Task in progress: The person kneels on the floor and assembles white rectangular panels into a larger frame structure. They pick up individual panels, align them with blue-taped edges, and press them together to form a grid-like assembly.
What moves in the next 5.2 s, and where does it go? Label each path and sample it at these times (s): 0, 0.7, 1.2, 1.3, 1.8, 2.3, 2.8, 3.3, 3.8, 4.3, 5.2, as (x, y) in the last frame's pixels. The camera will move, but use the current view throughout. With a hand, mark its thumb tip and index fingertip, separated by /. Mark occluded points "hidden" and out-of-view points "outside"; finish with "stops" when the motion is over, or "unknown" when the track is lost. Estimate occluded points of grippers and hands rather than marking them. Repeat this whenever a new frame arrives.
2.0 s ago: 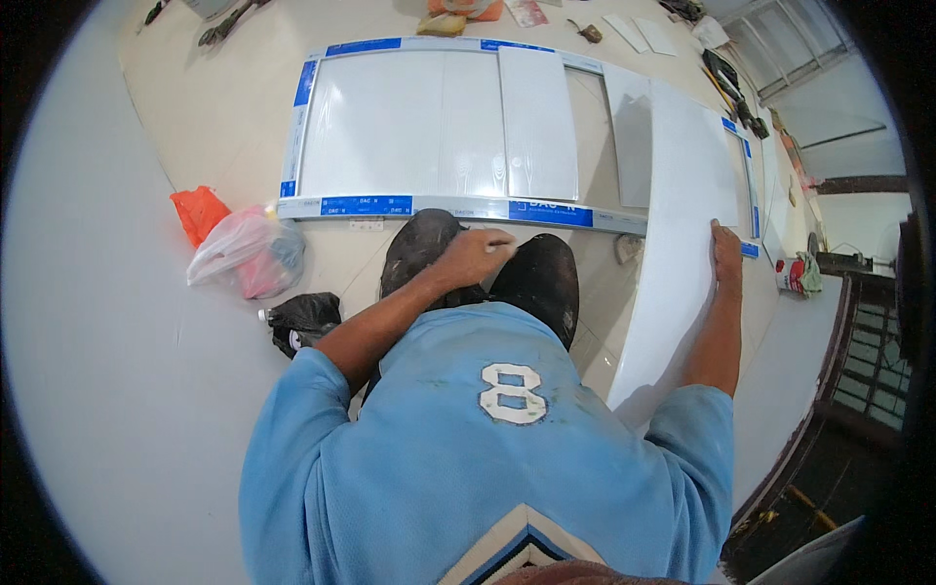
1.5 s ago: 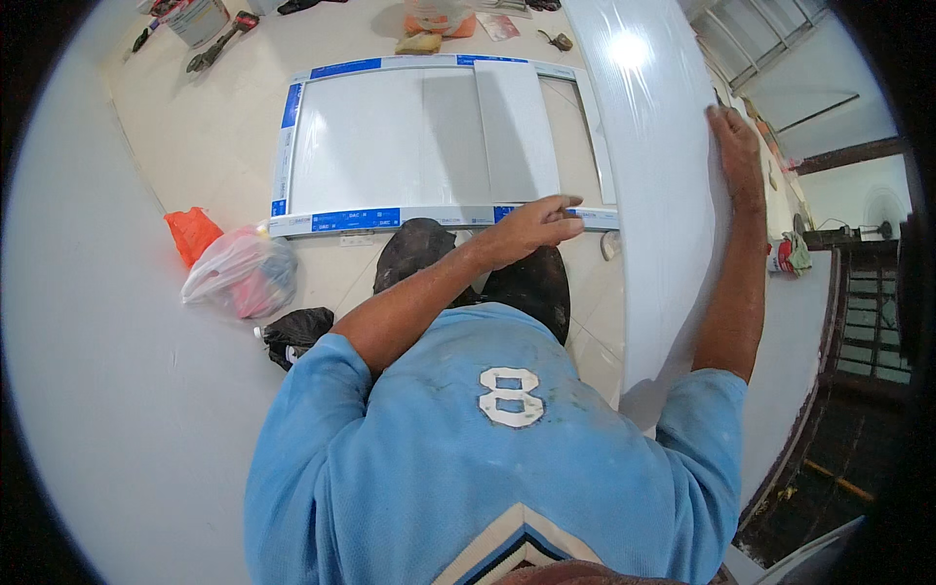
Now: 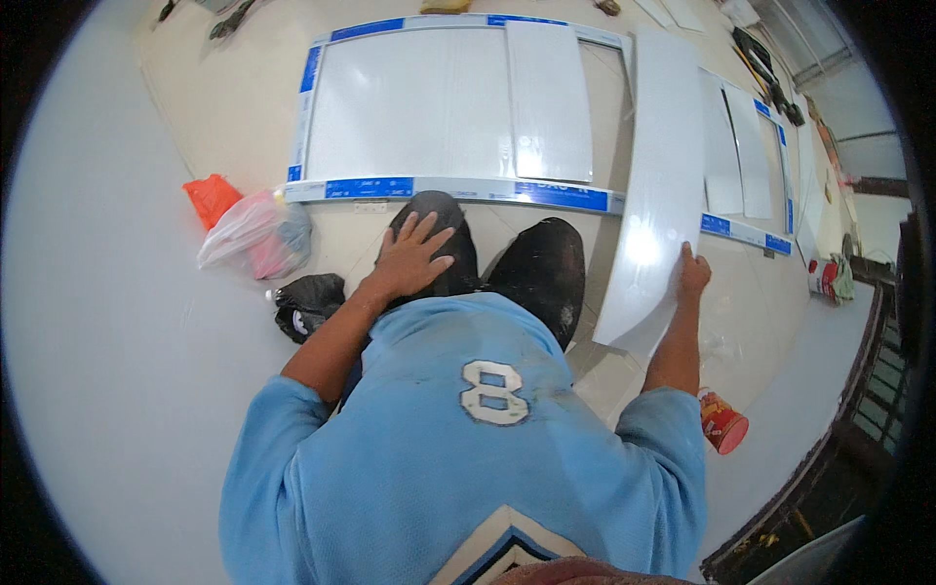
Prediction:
left hand: (448, 262)/(447, 231) (443, 233)/(431, 203) (451, 221)/(430, 191) (451, 221)/(430, 191) (453, 220)/(434, 190) (450, 220)/(432, 192) (444, 220)/(428, 189) unknown
right hand: (685, 242)/(686, 264) (664, 255)/(672, 265) (536, 242)/(579, 229) (536, 241)/(578, 227) (543, 234)/(579, 228) (541, 229)/(576, 229) (539, 227)/(569, 229) (539, 225)/(568, 228) (539, 223)/(567, 227) (539, 224)/(566, 228) (633, 277)/(661, 293)

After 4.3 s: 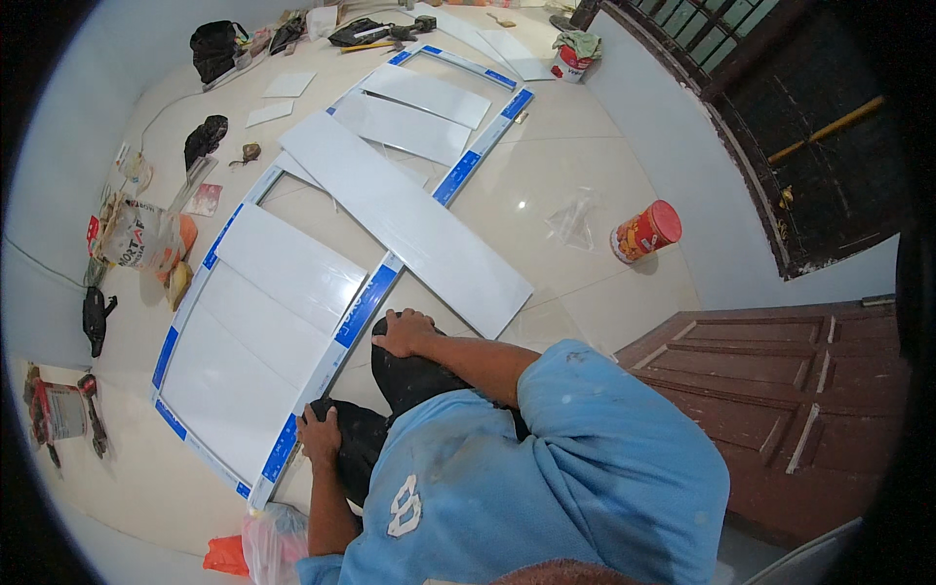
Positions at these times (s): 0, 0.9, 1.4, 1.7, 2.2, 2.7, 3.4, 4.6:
long white panel: (399, 218) (396, 218) (392, 223) (454, 196) (543, 227) stops
right hand: (375, 340)/(395, 315) (472, 270)/(501, 248) (463, 274)/(476, 281) (504, 277)/(516, 295) (539, 286)/(545, 305) (536, 300)/(545, 311) (374, 328)/(368, 322) (382, 320)/(364, 346)

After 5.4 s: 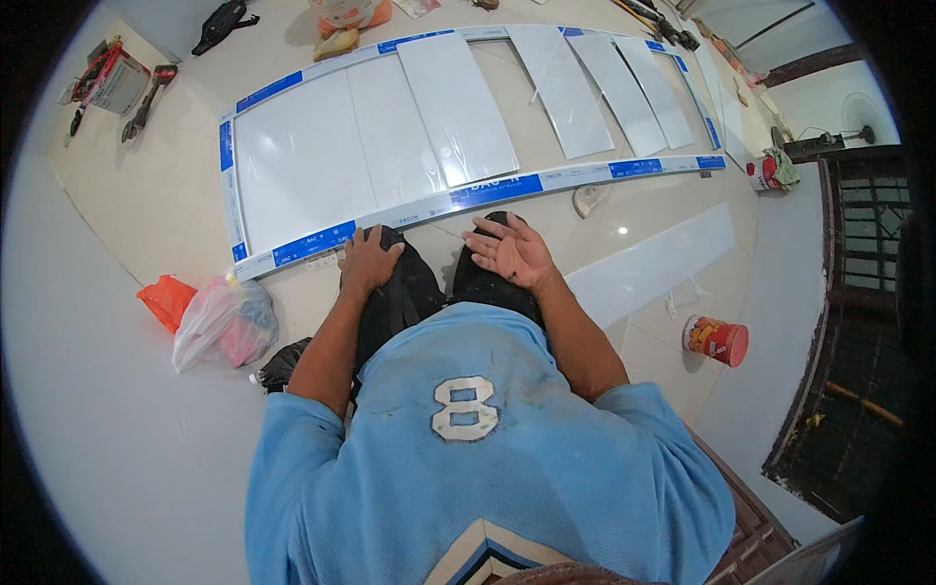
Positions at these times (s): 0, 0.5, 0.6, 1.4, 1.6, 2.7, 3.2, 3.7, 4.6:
short white panel: (458, 105) (455, 108) (455, 111) (462, 110) (464, 110) (636, 252) (622, 268) (614, 273) (632, 269)
left hand: (400, 247)/(376, 226) (398, 257)/(373, 235) (399, 260)/(375, 237) (347, 222)/(315, 207) (342, 224)/(308, 212) (386, 247)/(386, 237) (399, 269)/(400, 257) (389, 267)/(388, 254) (368, 245)/(351, 228)
right hand: (512, 214)/(474, 222) (507, 141)/(520, 146) (504, 132)/(520, 136) (509, 131)/(513, 144) (508, 132)/(513, 143) (643, 288)/(643, 314) (626, 298)/(610, 307) (607, 306)/(600, 316) (440, 173)/(450, 180)

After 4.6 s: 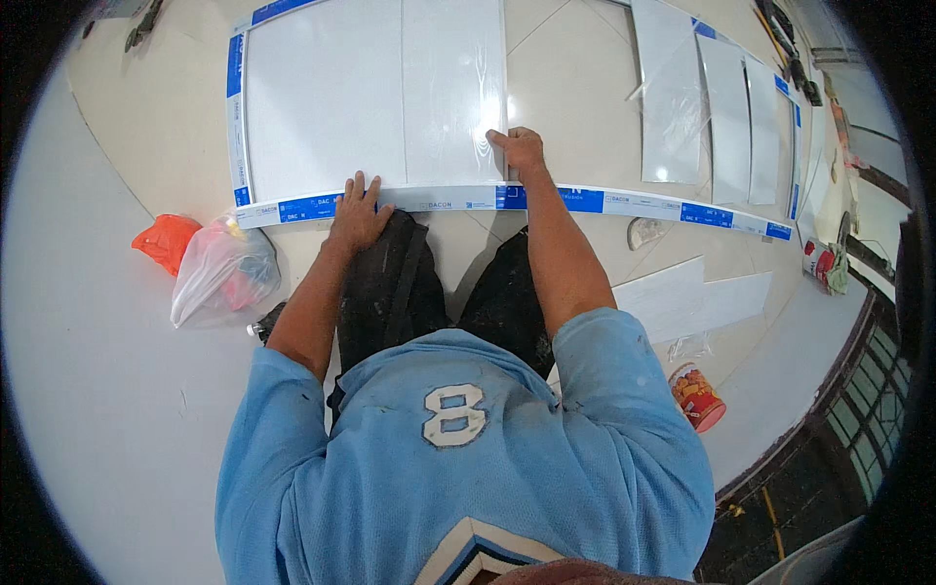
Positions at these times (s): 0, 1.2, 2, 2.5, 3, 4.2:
short white panel: (455, 85) (457, 71) (466, 78) (548, 78) (558, 75) (572, 42)
right hand: (494, 135)/(502, 143) (497, 126)/(506, 138) (527, 124)/(540, 133) (592, 135)/(606, 141) (601, 144)/(607, 143) (409, 123)/(421, 120)

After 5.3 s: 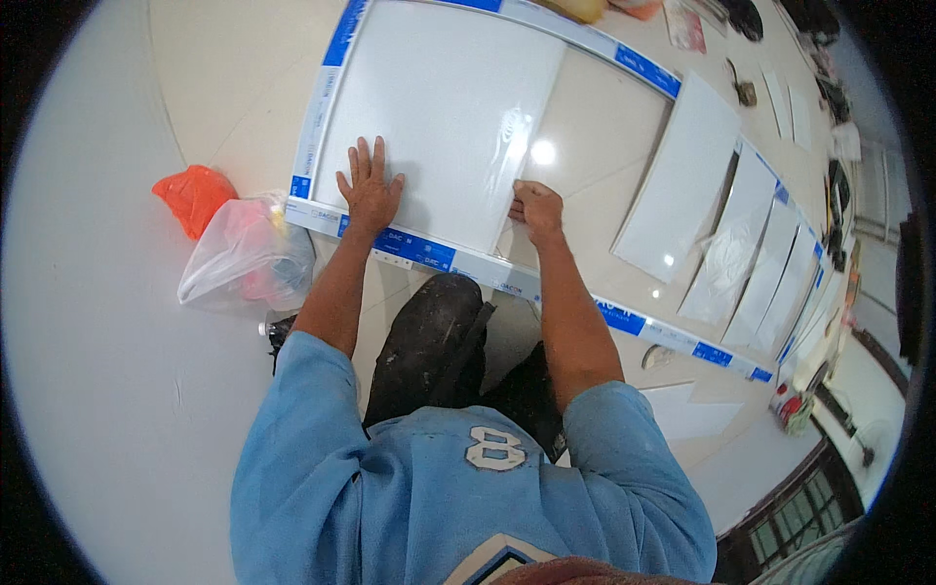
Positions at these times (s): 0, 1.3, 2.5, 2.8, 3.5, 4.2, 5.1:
short white panel: (475, 132) (470, 135) (568, 161) (569, 163) (598, 180) (604, 253) (557, 330)
left hand: (394, 177)/(373, 139) (363, 185)/(297, 152) (349, 186)/(290, 151) (353, 184)/(309, 148) (536, 204)/(526, 196) (552, 278)/(534, 268) (509, 324)/(514, 329)
right hand: (516, 183)/(510, 187) (497, 206)/(511, 218) (584, 237)/(590, 249) (585, 238)/(587, 248) (603, 252)/(609, 263) (599, 328)/(605, 341) (597, 366)/(587, 368)

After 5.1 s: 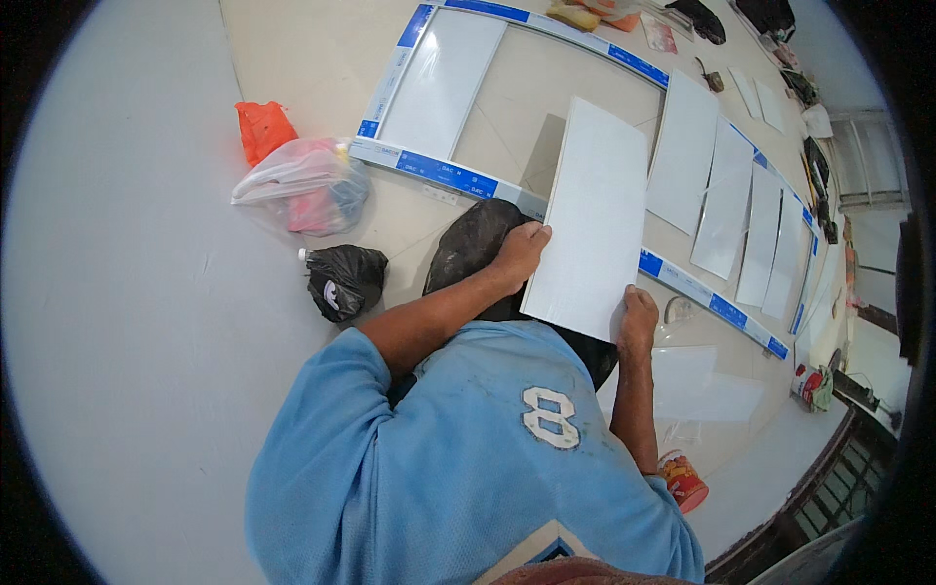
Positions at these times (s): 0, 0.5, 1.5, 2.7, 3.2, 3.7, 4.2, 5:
short white panel: (683, 151) (683, 151) (683, 151) (670, 142) (672, 139) (671, 168) (669, 184) (652, 204)
short white panel: (592, 216) (598, 207) (561, 174) (531, 148) (544, 84) (539, 98) (544, 134) (539, 159)
left hand: (549, 229)/(552, 242) (548, 258)/(551, 231) (519, 213)/(507, 201) (492, 172)/(479, 172) (498, 138)/(483, 135) (475, 174)/(470, 163) (483, 199)/(474, 186) (486, 205)/(483, 200)
right hand: (629, 285)/(619, 292) (621, 285)/(620, 284) (626, 239)/(621, 245) (651, 189)/(672, 208) (673, 210)/(673, 223) (667, 255)/(663, 265) (668, 274)/(665, 287) (658, 278)/(657, 297)

